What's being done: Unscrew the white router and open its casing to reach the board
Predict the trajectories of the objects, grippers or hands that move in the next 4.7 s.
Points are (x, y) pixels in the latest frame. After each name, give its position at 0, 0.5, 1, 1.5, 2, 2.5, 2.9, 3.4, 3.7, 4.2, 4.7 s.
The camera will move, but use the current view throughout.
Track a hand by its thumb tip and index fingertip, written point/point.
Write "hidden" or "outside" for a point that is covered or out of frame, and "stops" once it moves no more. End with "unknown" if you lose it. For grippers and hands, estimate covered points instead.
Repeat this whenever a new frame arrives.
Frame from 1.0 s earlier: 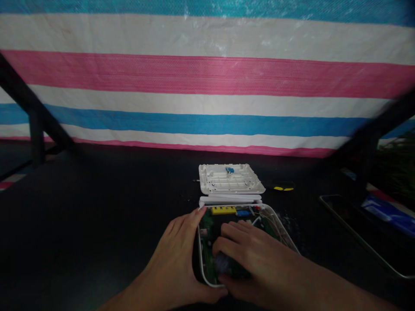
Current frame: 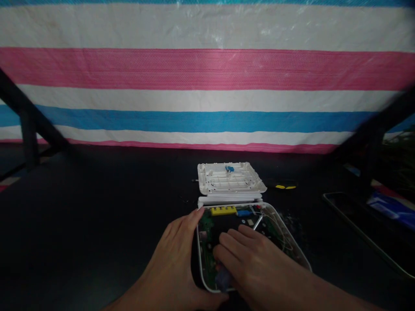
small screwdriver with translucent handle: (226, 274) (223, 271) (224, 269) (220, 271) (224, 269) (234, 265) (226, 268) (223, 265) (224, 269) (224, 266) (226, 269)
left hand: (212, 291)/(209, 212) (214, 290)/(209, 212) (218, 298)/(212, 200) (213, 295)/(214, 204) (216, 290)/(213, 206) (218, 282)/(213, 207) (213, 280)/(213, 207) (217, 283)/(212, 207) (214, 273)/(212, 205) (218, 275)/(219, 210) (217, 277)/(216, 208)
right hand: (228, 267)/(219, 264) (228, 266)/(219, 260) (226, 267)/(216, 255) (220, 252)/(219, 253) (224, 252)/(222, 253) (237, 248)/(227, 247) (228, 245)/(226, 252) (226, 242)/(226, 251) (218, 249)/(226, 256) (228, 263)/(224, 257) (226, 263)/(225, 261)

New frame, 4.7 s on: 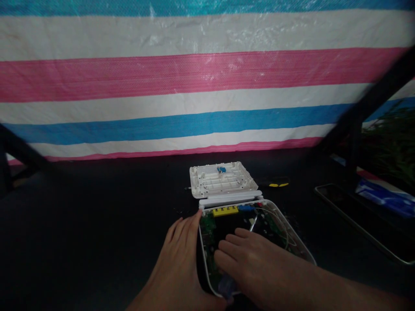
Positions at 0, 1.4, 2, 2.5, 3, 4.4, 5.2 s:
small screwdriver with translucent handle: (227, 284) (254, 229) (230, 283) (222, 277) (219, 277) (226, 264) (222, 277)
left hand: (218, 293)/(211, 216) (195, 256)/(207, 211) (217, 289)/(203, 209) (222, 290)/(209, 213) (206, 269)/(206, 209) (221, 278)/(207, 211) (212, 272)/(209, 214)
right hand: (226, 276)/(224, 276) (224, 262)/(228, 265) (237, 259)/(228, 267) (225, 280)/(222, 268) (222, 271)/(218, 266) (236, 252)/(230, 258) (222, 274)/(222, 264)

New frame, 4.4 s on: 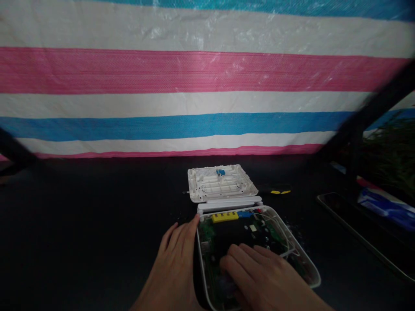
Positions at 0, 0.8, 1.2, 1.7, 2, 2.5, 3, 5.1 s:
small screwdriver with translucent handle: (227, 281) (222, 296) (220, 295) (221, 295) (221, 292) (233, 277) (256, 210) (332, 291)
blue fiber connector with white cable: (245, 213) (245, 213) (245, 213) (245, 213) (245, 213) (245, 213) (243, 215) outside
left hand: (219, 294)/(206, 219) (210, 286)/(209, 223) (214, 289)/(209, 222) (215, 288)/(205, 222) (209, 284)/(204, 219) (205, 284)/(206, 219) (208, 289)/(209, 218) (208, 292)/(208, 216)
right hand: (238, 267)/(231, 274) (221, 291)/(222, 280) (219, 290)/(218, 279) (218, 287)/(220, 279) (225, 297)/(219, 277) (238, 270)/(225, 257) (258, 215)/(254, 215) (315, 298)/(308, 310)

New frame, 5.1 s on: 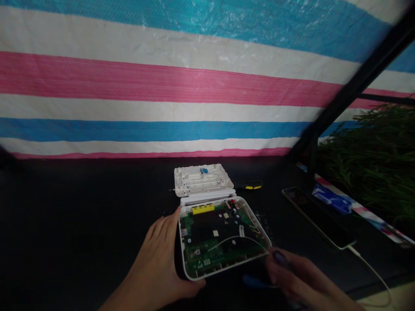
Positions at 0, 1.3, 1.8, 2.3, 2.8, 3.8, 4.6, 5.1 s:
white router base with circuit board: (220, 235) (221, 234) (221, 233) (223, 232) (223, 230) (222, 228) stops
small screwdriver with translucent handle: (279, 257) (205, 258) (204, 260) (202, 259) (204, 256) (204, 252) (203, 251) (207, 247)
left hand: (188, 272)/(190, 209) (194, 274)/(192, 210) (193, 275)/(193, 214) (198, 287)/(191, 204) (197, 271)/(190, 201) stops
right hand: (266, 263)/(264, 275) (214, 256)/(199, 253) (215, 260)/(201, 256) (210, 256)/(197, 253) (211, 247)/(201, 250) (211, 250)/(200, 251) (212, 248)/(199, 249) (214, 244)/(198, 242)

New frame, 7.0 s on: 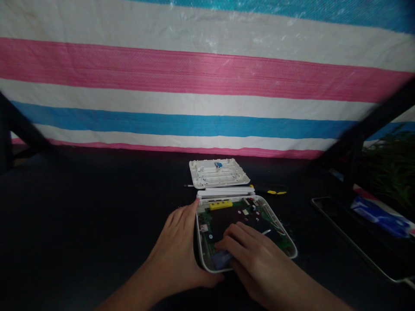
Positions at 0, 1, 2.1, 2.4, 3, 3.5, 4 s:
white router base with circuit board: (241, 231) (241, 229) (241, 229) (241, 230) (238, 226) (237, 234) (239, 239)
small screwdriver with translucent handle: (223, 258) (225, 255) (217, 249) (215, 252) (214, 250) (269, 207) (251, 202)
left hand: (213, 274)/(208, 201) (212, 276)/(207, 202) (213, 273)/(208, 203) (213, 273)/(207, 201) (213, 267)/(207, 200) (204, 270)/(207, 201) (203, 274)/(209, 203)
right hand: (236, 255)/(219, 255) (235, 251)/(221, 250) (223, 247)/(215, 250) (226, 248)/(216, 251) (226, 244)/(216, 247) (262, 217)/(252, 203) (248, 212)/(243, 201)

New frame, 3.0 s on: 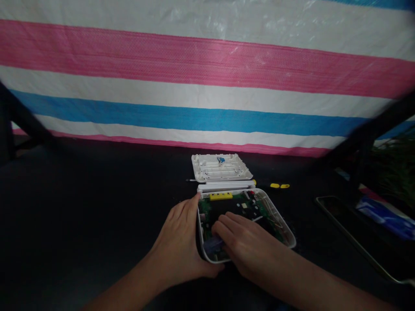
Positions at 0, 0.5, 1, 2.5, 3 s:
white router base with circuit board: (241, 222) (240, 230) (241, 235) (240, 233) (241, 231)
small screwdriver with translucent handle: (216, 244) (273, 204) (254, 199) (216, 237) (208, 220)
left hand: (214, 261)/(209, 196) (205, 264)/(209, 196) (204, 267)/(211, 199) (207, 270)/(207, 201) (210, 274)/(205, 202)
right hand: (228, 239)/(218, 242) (266, 213)/(255, 200) (250, 208)/(245, 198) (216, 253)/(208, 236) (208, 228)/(202, 223)

